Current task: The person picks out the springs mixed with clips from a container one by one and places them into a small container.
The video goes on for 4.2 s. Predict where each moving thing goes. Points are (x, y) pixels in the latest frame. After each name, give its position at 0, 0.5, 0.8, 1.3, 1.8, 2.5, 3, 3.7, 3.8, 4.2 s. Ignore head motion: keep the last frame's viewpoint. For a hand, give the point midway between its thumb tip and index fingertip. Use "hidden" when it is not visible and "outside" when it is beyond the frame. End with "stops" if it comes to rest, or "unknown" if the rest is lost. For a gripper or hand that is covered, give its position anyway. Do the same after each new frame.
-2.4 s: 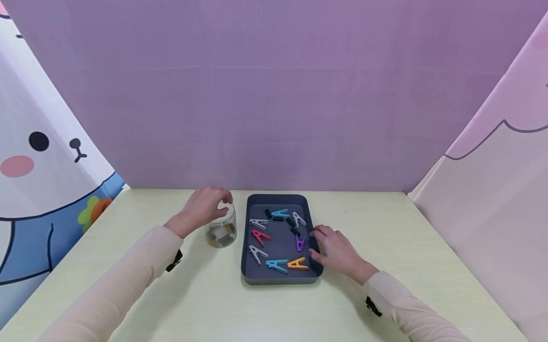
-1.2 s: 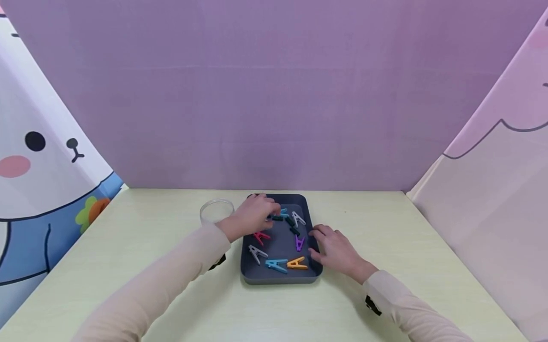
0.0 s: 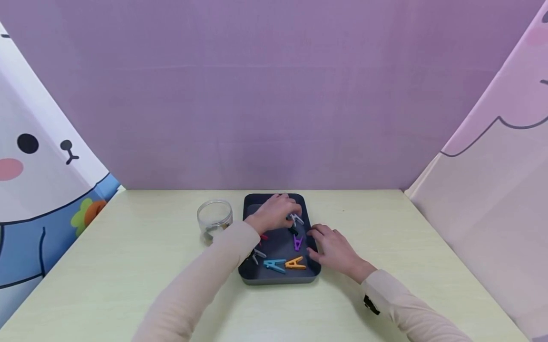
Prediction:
small black spring: (293, 231) (293, 231) (293, 231) (293, 231) (294, 231) (295, 231) (297, 225) (294, 216) (290, 216) (277, 217)

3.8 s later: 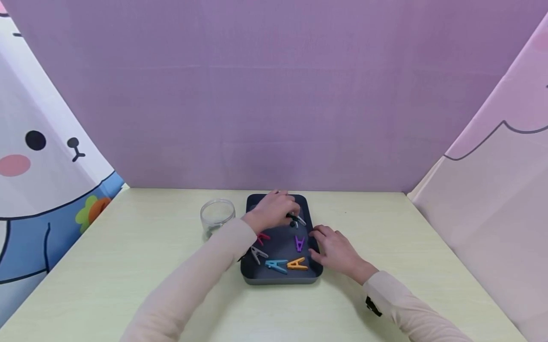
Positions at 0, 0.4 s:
small black spring: (292, 217) (279, 217)

